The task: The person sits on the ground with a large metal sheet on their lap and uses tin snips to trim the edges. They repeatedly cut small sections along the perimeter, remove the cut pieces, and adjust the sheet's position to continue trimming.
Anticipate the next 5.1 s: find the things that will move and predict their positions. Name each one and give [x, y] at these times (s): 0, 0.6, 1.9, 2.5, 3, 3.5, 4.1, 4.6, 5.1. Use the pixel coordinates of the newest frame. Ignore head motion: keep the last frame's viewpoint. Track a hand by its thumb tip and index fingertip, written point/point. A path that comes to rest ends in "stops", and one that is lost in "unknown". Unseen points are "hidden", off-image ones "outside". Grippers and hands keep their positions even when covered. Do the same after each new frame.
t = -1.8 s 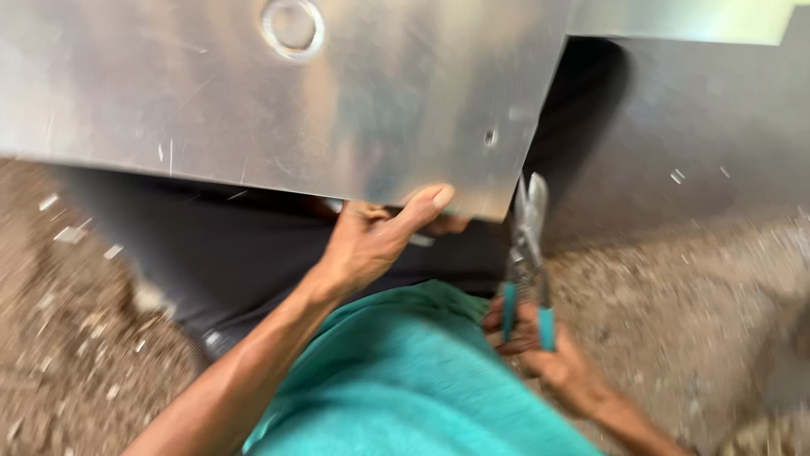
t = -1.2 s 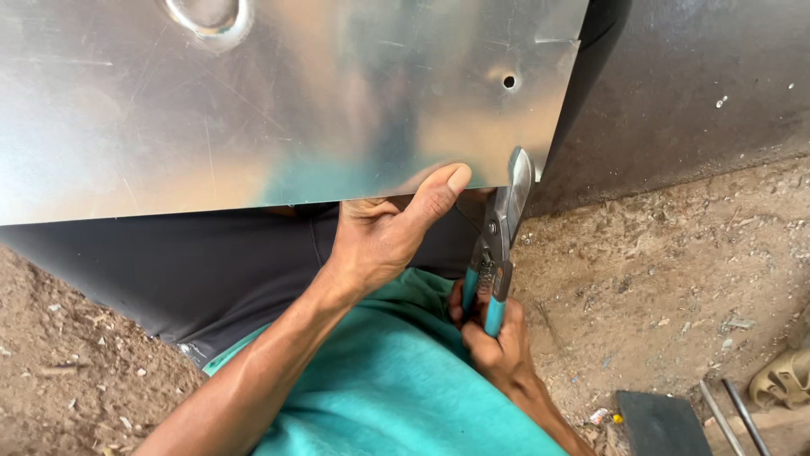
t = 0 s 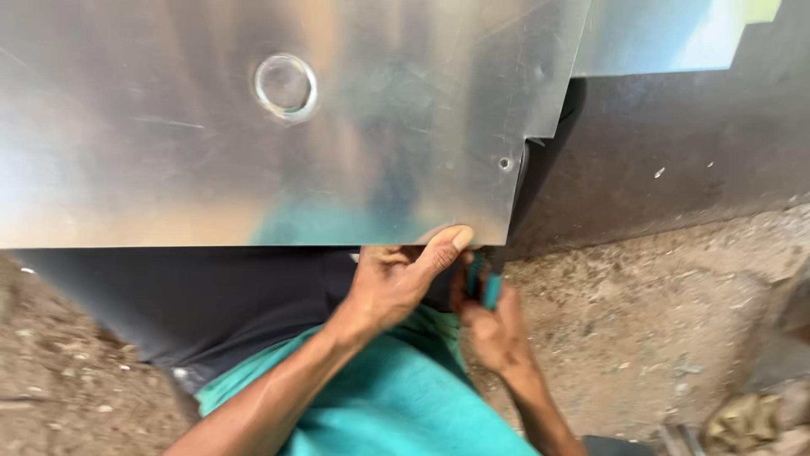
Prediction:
large shiny metal sheet: [291, 120] [250, 66] [391, 90] [148, 168] [75, 168] [79, 175] [132, 179] [253, 136] [243, 132]
tin snips with teal handles: [487, 272] [478, 269] [549, 241] [464, 301] [348, 272] [343, 263] [487, 274] [464, 259] [473, 264]
left hand: [457, 241]/[464, 227] [485, 183]/[478, 168] [566, 189]/[566, 174] [195, 277]/[194, 274] [183, 312]/[156, 251] [190, 316]/[182, 267] [216, 295]/[231, 259] [434, 207]/[445, 188] [140, 201]/[169, 222]
right hand: [476, 311]/[459, 308] [468, 329]/[464, 329] [491, 313]/[474, 293] [494, 365]/[467, 329] [404, 343]/[371, 304] [392, 321]/[392, 306] [488, 332]/[474, 313] [446, 347]/[429, 320] [461, 354]/[444, 330]

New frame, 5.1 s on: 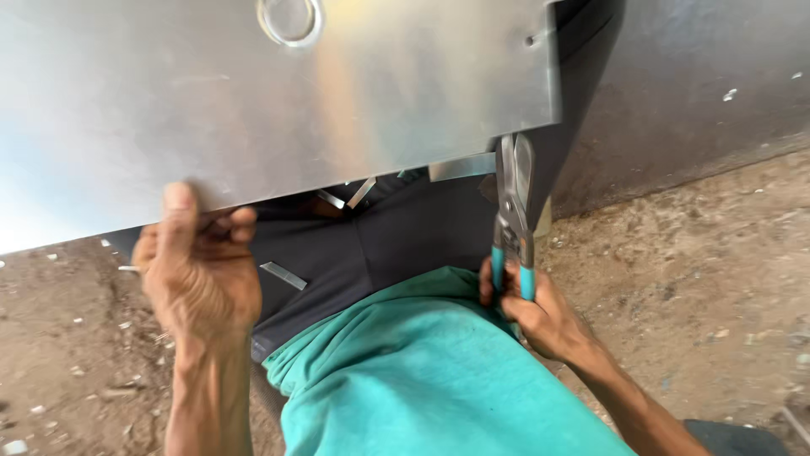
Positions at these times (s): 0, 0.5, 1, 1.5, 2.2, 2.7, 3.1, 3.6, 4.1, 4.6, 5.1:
large shiny metal sheet: [272, 95] [249, 110] [252, 123] [220, 107] [258, 79] [139, 156] [82, 216] [85, 231] [108, 228] [116, 189] [114, 214]
tin snips with teal handles: [514, 218] [429, 213] [472, 189] [490, 161] [483, 244] [495, 225] [301, 303] [237, 280] [264, 263] [404, 208] [430, 360]
left hand: [189, 170]/[217, 190] [323, 170]/[342, 156] [331, 163]/[346, 149] [466, 112]/[467, 97] [446, 98]/[481, 81] outside [176, 246]/[192, 230] [177, 261]/[219, 242] [304, 195]/[311, 168] [305, 159]/[334, 142] [332, 163]/[338, 153]
right hand: [511, 310]/[490, 288] [502, 287]/[481, 264] [556, 237]/[554, 241] [459, 281]/[448, 260] [499, 290]/[494, 281] [526, 271]/[528, 272] [445, 322]/[413, 292] [403, 273]/[404, 255] [371, 338]/[357, 309] [488, 263]/[502, 250] [489, 285]/[494, 266]

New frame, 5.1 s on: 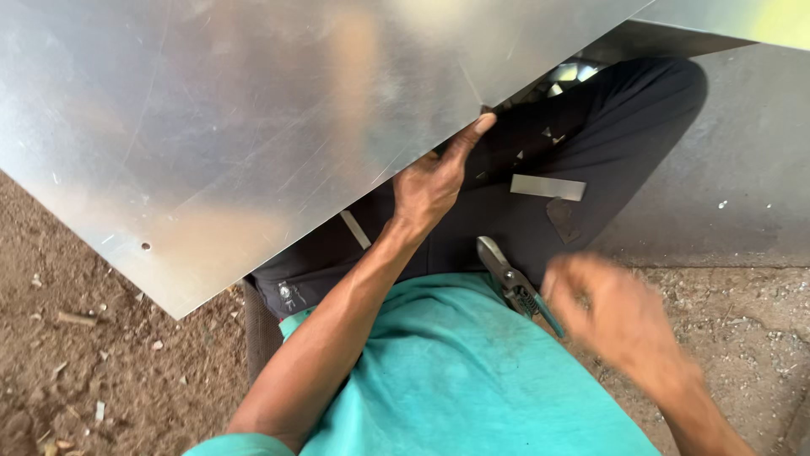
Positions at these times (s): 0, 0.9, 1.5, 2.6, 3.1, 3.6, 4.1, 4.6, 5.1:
large shiny metal sheet: [253, 108] [283, 94] [468, 81] [507, 81] [458, 84] [447, 75] [508, 77] [533, 103] [531, 120]
tin snips with teal handles: [516, 285] [516, 285] [516, 285] [516, 285] [516, 285] [516, 285] [505, 304] [599, 310] [601, 288]
small dark flat marking gauge: [563, 220] [563, 220] [604, 217] [586, 239] [622, 178] hidden hidden hidden hidden
narrow rectangular metal offcut: [547, 187] [342, 227] hidden hidden hidden hidden hidden hidden hidden
left hand: [484, 134]/[478, 129] [104, 222]/[70, 204] [508, 206]/[500, 211] [571, 189]/[546, 151] [532, 211]/[526, 227] [541, 206]/[520, 216] [490, 193]/[489, 199] [635, 235]/[621, 231] [623, 235]/[616, 227]
right hand: [557, 292]/[560, 278] [356, 237]/[359, 219] [627, 215]/[649, 205] [675, 211]/[635, 199] [654, 183]/[656, 172] [678, 169]/[659, 156] [546, 364]/[554, 325] [588, 377]/[565, 335] [586, 347]/[571, 340]

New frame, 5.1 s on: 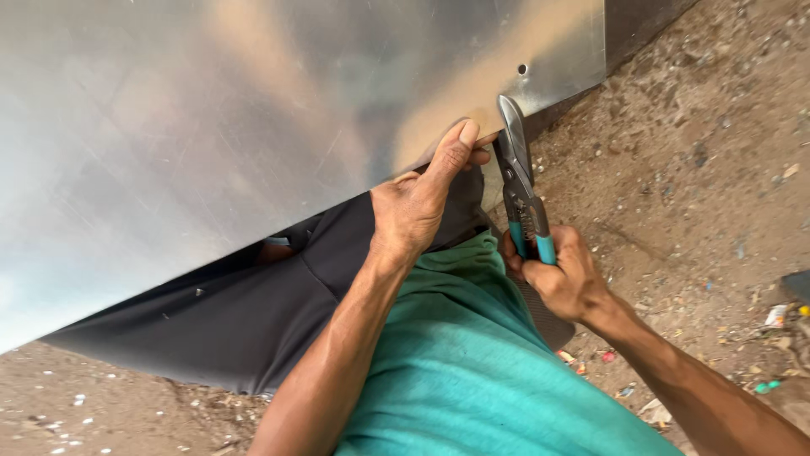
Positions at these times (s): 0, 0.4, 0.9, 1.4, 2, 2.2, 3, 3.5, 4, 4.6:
large shiny metal sheet: [253, 114] [119, 193] outside outside [33, 210] [3, 235] outside outside outside [151, 82]
tin snips with teal handles: [523, 184] [456, 276] [222, 342] [185, 361] [203, 331] [165, 338] [337, 251] [39, 373] [87, 311] [459, 183]
wide rectangular metal offcut: hidden hidden [81, 343] [92, 354] [171, 322] [153, 327] hidden hidden hidden hidden
left hand: [463, 144]/[467, 127] [266, 285]/[263, 239] [93, 363]/[122, 342] [96, 372]/[125, 356] [178, 339]/[199, 340] [163, 343]/[184, 344] [75, 344]/[121, 336] outside outside [371, 117]/[392, 100]
right hand: [531, 266]/[515, 265] [486, 307]/[474, 304] [359, 338]/[337, 301] [318, 335]/[319, 324] [329, 320]/[339, 306] [293, 319]/[308, 301] [424, 254]/[423, 251] [232, 284]/[220, 269] [265, 239]/[262, 227] [460, 284]/[428, 241]

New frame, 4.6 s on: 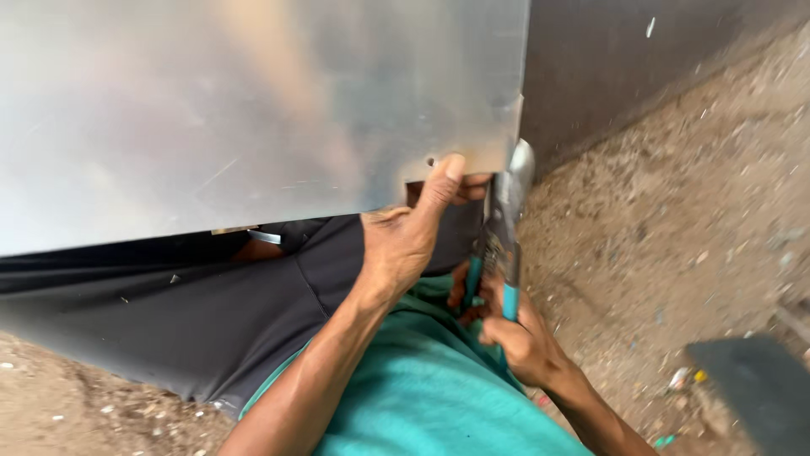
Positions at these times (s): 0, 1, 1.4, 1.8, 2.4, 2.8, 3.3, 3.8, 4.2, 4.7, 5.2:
large shiny metal sheet: [266, 108] [225, 117] [30, 214] [7, 236] [9, 266] [35, 256] [14, 266] [29, 258] [49, 259] [14, 268] [23, 283]
tin snips with teal handles: [502, 234] [487, 216] [405, 216] [323, 213] [301, 178] [274, 261] [277, 224] [302, 199] [277, 262] [293, 274] [358, 265]
left hand: [455, 171]/[468, 159] [429, 183]/[434, 175] [154, 309]/[126, 295] [141, 315]/[133, 289] [89, 323]/[100, 297] [111, 302]/[116, 286] [84, 320]/[104, 302] [98, 313]/[119, 300] [113, 304]/[129, 291] [83, 345]/[98, 333] [112, 309]/[123, 311]
right hand: [488, 324]/[455, 281] [482, 270]/[472, 261] [449, 263]/[445, 253] [402, 253]/[365, 230] [375, 203]/[379, 195] [347, 343]/[328, 317] [354, 263]/[331, 243] [375, 236]/[379, 226] [348, 339]/[345, 328] [367, 315]/[342, 298] [409, 292]/[418, 285]

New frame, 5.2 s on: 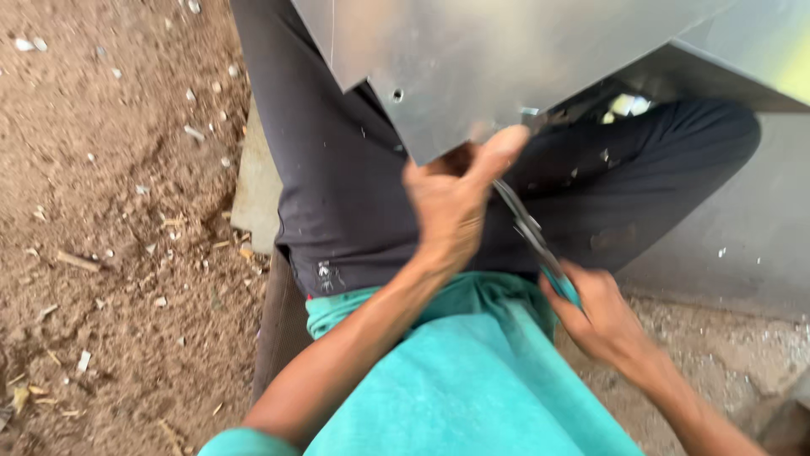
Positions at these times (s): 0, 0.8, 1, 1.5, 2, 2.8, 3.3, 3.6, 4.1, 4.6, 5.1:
large shiny metal sheet: [481, 57] [512, 2] [514, 1] outside outside outside [721, 20] outside outside [630, 22] [619, 28]
tin snips with teal handles: [534, 243] [551, 292] stops
small dark flat marking gauge: [613, 237] [613, 237] [613, 237] hidden hidden hidden hidden hidden hidden [729, 228] hidden
left hand: [516, 127]/[494, 134] [540, 121]/[517, 101] [517, 117]/[506, 115] [354, 63]/[386, 56] [647, 175]/[656, 139] outside [594, 165]/[556, 196] [477, 113]/[461, 126] [623, 189]/[735, 127] [613, 131]/[703, 139] [643, 159]/[727, 141]
right hand: [555, 292]/[559, 293] [494, 153]/[492, 139] [594, 126]/[600, 104] [619, 194]/[623, 183] [528, 209]/[511, 189] [655, 286]/[649, 266] [778, 222]/[774, 206] outside [628, 267]/[632, 248] [725, 238]/[742, 233] [747, 207]/[751, 202]

